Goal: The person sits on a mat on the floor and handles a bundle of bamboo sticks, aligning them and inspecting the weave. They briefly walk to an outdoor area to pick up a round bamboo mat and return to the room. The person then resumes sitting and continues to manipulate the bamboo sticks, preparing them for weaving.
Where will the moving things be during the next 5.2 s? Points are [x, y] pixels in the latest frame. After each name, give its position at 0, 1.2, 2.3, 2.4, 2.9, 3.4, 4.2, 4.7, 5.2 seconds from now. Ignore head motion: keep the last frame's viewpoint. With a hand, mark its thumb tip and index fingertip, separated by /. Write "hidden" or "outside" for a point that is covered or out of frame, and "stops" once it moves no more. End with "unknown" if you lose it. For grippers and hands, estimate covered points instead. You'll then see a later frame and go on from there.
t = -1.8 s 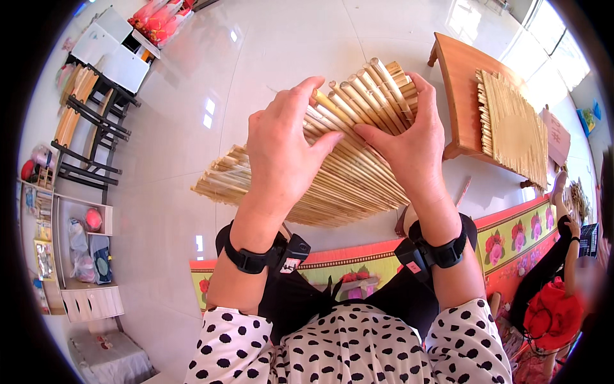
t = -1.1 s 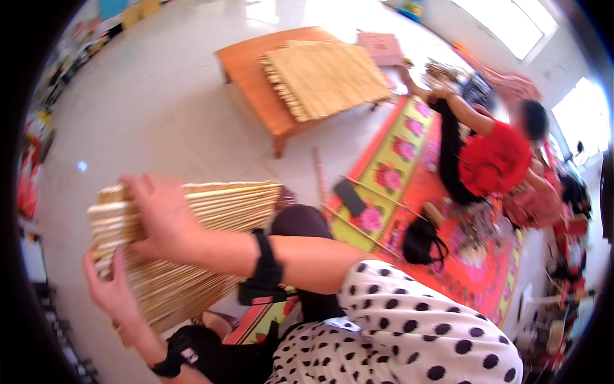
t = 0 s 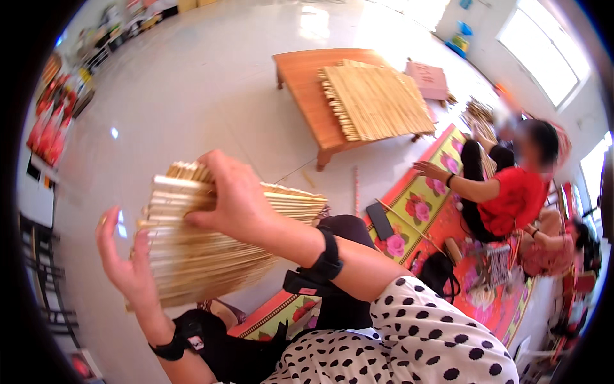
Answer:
square bamboo stick mat: [211, 245] [196, 250] [203, 246] [207, 247] [223, 225] [297, 148] [320, 176] [296, 186] [276, 186]
left hand: [142, 230]/[118, 209] outside [218, 377]/[192, 374] [215, 374]/[190, 370] [188, 360]/[166, 351] [218, 277]/[209, 259] [233, 265]/[232, 256] [170, 263]/[172, 256] [191, 252]/[195, 246]
right hand: [196, 213]/[206, 162] [215, 258]/[219, 211] [220, 260]/[224, 213] [218, 262]/[223, 219] [235, 202]/[255, 162] [349, 102]/[360, 99] [374, 125]/[385, 125] [331, 132]/[338, 134] [323, 135]/[326, 137]

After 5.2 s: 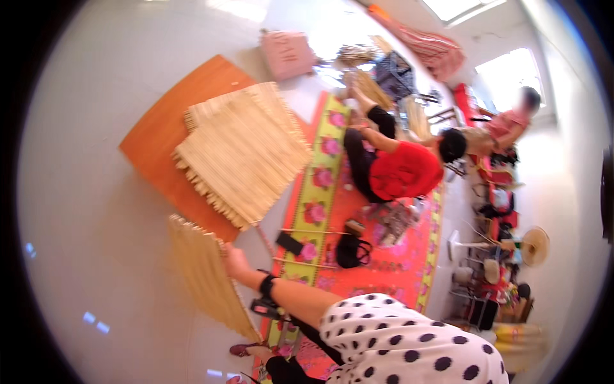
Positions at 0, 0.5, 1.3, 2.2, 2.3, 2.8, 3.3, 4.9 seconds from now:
square bamboo stick mat: [209, 276] [195, 250] [205, 277] [233, 187] [231, 187] [249, 182] stops
left hand: [245, 380]/[241, 375] outside/[245, 380] outside [241, 383]/[236, 380] [236, 383]/[232, 381] outside unknown
right hand: [226, 252]/[227, 249] [232, 239]/[236, 234] [225, 262]/[220, 255] [305, 173]/[307, 166] [308, 173]/[312, 168] [295, 194]/[291, 192] [198, 240]/[203, 237] [167, 13]/[169, 17]

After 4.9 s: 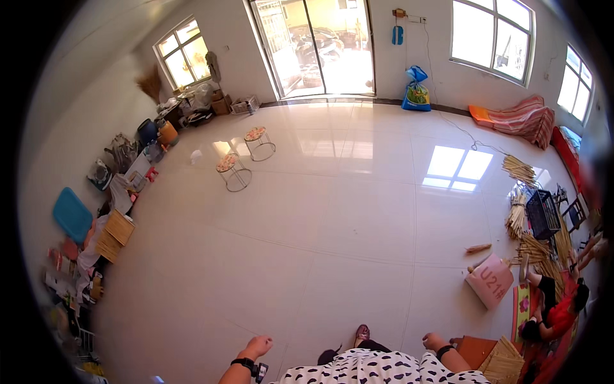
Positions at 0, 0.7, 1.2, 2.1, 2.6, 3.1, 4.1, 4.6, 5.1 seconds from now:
striped mesh door curtain panel: [290, 48] [290, 48] [290, 48] [290, 48] [290, 48] [290, 48] [298, 44] [285, 52] [294, 83]
striped mesh door curtain panel: [343, 46] [343, 46] [343, 46] [343, 46] [343, 46] [343, 46] [350, 37] [360, 45] [373, 45]
left hand: [269, 344]/[268, 341] [264, 183]/[264, 185] [268, 195]/[267, 199] [280, 108]/[280, 110] [273, 98]/[272, 100] [309, 54]/[309, 53] [314, 43]/[314, 40] [305, 43]/[302, 40] [294, 62]/[293, 63]
right hand: [423, 343]/[422, 340] [390, 217]/[392, 219] [378, 147]/[378, 147] [352, 106]/[353, 107] [339, 84]/[340, 86] [326, 58]/[326, 59] [326, 36]/[332, 32] [345, 32]/[349, 28] [364, 30]/[366, 29]

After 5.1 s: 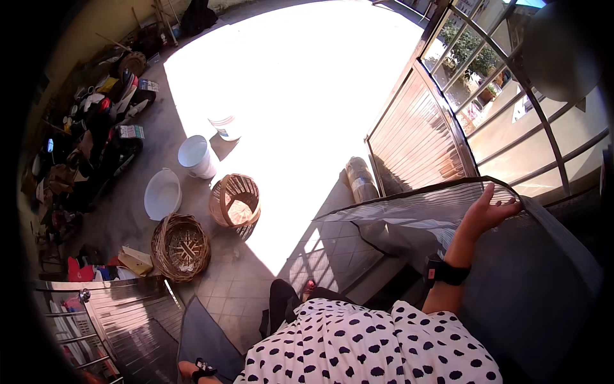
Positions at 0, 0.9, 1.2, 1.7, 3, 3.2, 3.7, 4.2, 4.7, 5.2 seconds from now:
round bamboo mat: hidden hidden [447, 119] [447, 119] [447, 119] [447, 119] [447, 119] [447, 119] [448, 120] [460, 110]
striped mesh door curtain panel: [499, 250] [431, 194] hidden hidden hidden hidden hidden hidden hidden hidden
left hand: [178, 360]/[179, 365] [241, 113]/[237, 102] [231, 121]/[227, 117] [290, 52]/[290, 48] [422, 52]/[424, 52] [425, 62]/[426, 63] [433, 78]/[433, 79] [438, 93]/[437, 94] [432, 108]/[428, 106] [444, 101]/[443, 102]
right hand: [493, 183]/[520, 195] [470, 102]/[488, 120] [427, 41]/[435, 33] [384, 32]/[390, 27] [440, 70]/[443, 73] [443, 76]/[446, 79] [448, 83]/[449, 87] [441, 84]/[441, 87] [430, 89]/[429, 92] [431, 86]/[430, 89]

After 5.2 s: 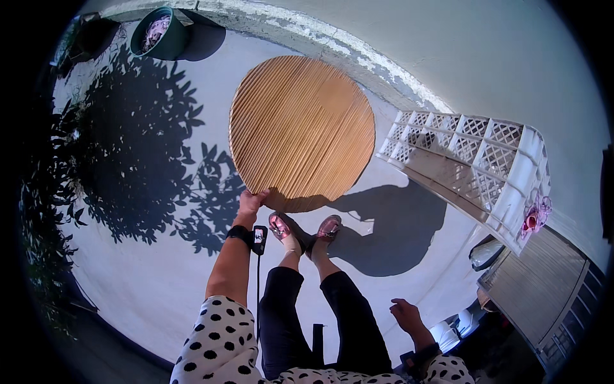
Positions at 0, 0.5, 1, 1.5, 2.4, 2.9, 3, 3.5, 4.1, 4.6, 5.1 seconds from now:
round bamboo mat: [301, 132] [259, 286] [302, 354] [438, 343] [489, 337] [510, 326] [514, 323] [538, 297] [559, 271] [570, 254] [578, 237]
striped mesh door curtain panel: hidden hidden hidden hidden hidden [572, 208] [572, 208] [572, 208] [572, 208] [572, 208] [600, 197]
left hand: [268, 190]/[264, 186] [151, 281]/[143, 264] [235, 326]/[233, 306] [429, 344]/[429, 334] [486, 330]/[486, 327] [506, 324]/[507, 320] [510, 321]/[510, 317] [532, 296]/[532, 293] [557, 271]/[558, 267] [569, 252]/[570, 249] [580, 233]/[580, 231]
right hand: [393, 308]/[394, 301] [413, 319]/[414, 310] [372, 364]/[372, 358] [364, 373]/[364, 370] [418, 357]/[416, 356] [491, 339]/[492, 337] [500, 332]/[501, 329] [514, 314]/[514, 312] [545, 281]/[546, 279] [577, 255]/[578, 252] [588, 237]/[591, 236]

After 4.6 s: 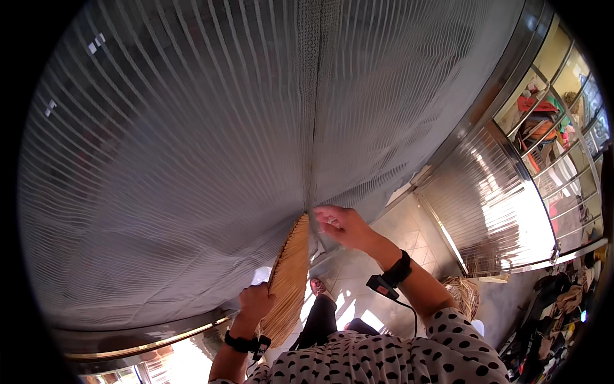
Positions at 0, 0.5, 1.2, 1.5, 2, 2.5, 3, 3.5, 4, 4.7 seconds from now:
round bamboo mat: [288, 283] [246, 240] [252, 230] [271, 214] [283, 141] [300, 100] [321, 97] [335, 117] [350, 125] [350, 133]
striped mesh door curtain panel: [403, 96] [387, 87] [436, 122] [444, 131] [453, 146] [402, 142] [390, 178] [434, 163] [439, 188] [445, 204]
striped mesh door curtain panel: [182, 163] [146, 173] [194, 233] [235, 190] [241, 176] [252, 152] [276, 105] stops
left hand: [270, 294]/[263, 291] [224, 243]/[217, 243] [243, 241]/[241, 246] [267, 230]/[262, 231] [273, 146]/[267, 149] [288, 95]/[287, 94] [310, 82]/[313, 82] [331, 96]/[336, 93] [346, 106]/[351, 106] [351, 111]/[356, 111]
right hand: [323, 226]/[319, 208] [306, 106]/[317, 73] [401, 64]/[420, 58] [412, 59]/[428, 58] [422, 74]/[435, 69] [384, 72]/[409, 81] [274, 175]/[316, 175] [292, 197]/[296, 213] [322, 229]/[319, 246] [273, 198]/[275, 210]

